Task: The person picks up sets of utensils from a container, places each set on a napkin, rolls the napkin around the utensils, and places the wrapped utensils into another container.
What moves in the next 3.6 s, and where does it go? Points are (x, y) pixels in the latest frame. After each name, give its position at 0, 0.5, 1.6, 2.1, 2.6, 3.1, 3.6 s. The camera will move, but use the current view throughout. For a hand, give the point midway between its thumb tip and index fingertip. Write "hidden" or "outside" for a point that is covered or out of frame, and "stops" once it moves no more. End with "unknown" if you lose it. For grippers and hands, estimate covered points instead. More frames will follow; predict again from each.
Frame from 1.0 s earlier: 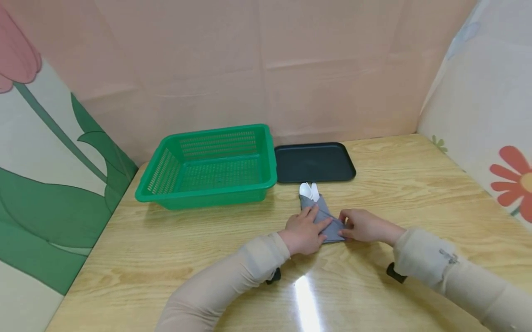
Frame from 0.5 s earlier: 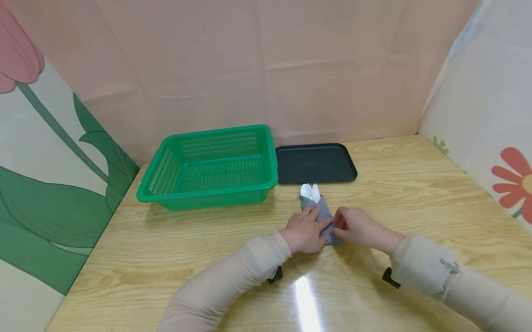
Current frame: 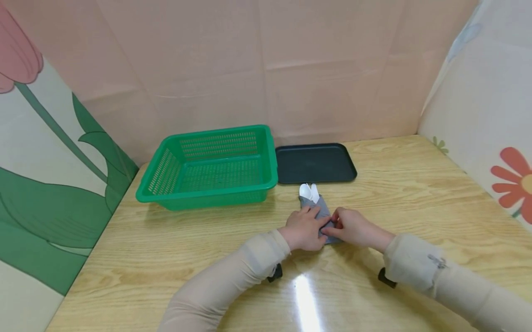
left hand: (339, 227) (339, 226) (326, 215) (320, 218) (322, 224) (324, 228) unknown

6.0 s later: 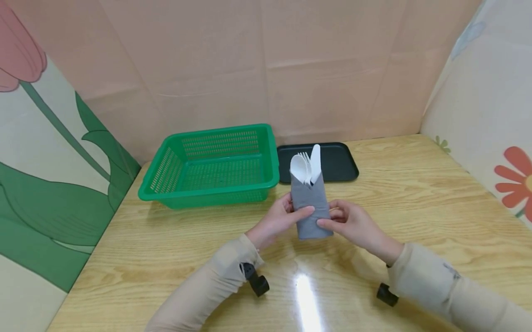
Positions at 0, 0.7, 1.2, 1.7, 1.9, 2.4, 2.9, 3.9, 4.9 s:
gray napkin bundle with white utensils: (309, 195) (308, 192) (307, 193) (305, 192) (306, 191) (302, 187) (302, 187) (299, 186) (287, 178)
left hand: (322, 201) (321, 206) (320, 206) (319, 205) (319, 205) (316, 200) (315, 199) (313, 200) (301, 191)

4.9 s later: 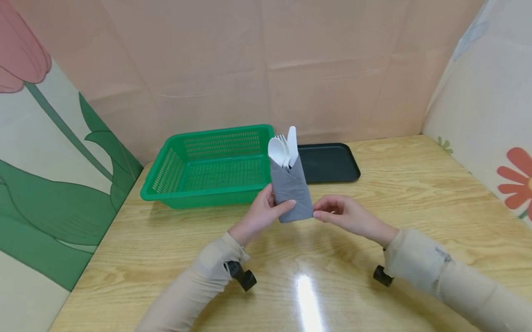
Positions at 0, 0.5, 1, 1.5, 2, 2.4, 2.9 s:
gray napkin bundle with white utensils: (288, 178) (267, 168) (245, 155) (233, 148) (234, 139) (236, 137) hidden
left hand: (302, 191) (281, 179) (259, 167) (247, 159) (247, 151) (249, 148) unknown
right hand: (324, 213) (316, 193) (289, 183) (282, 184) stops

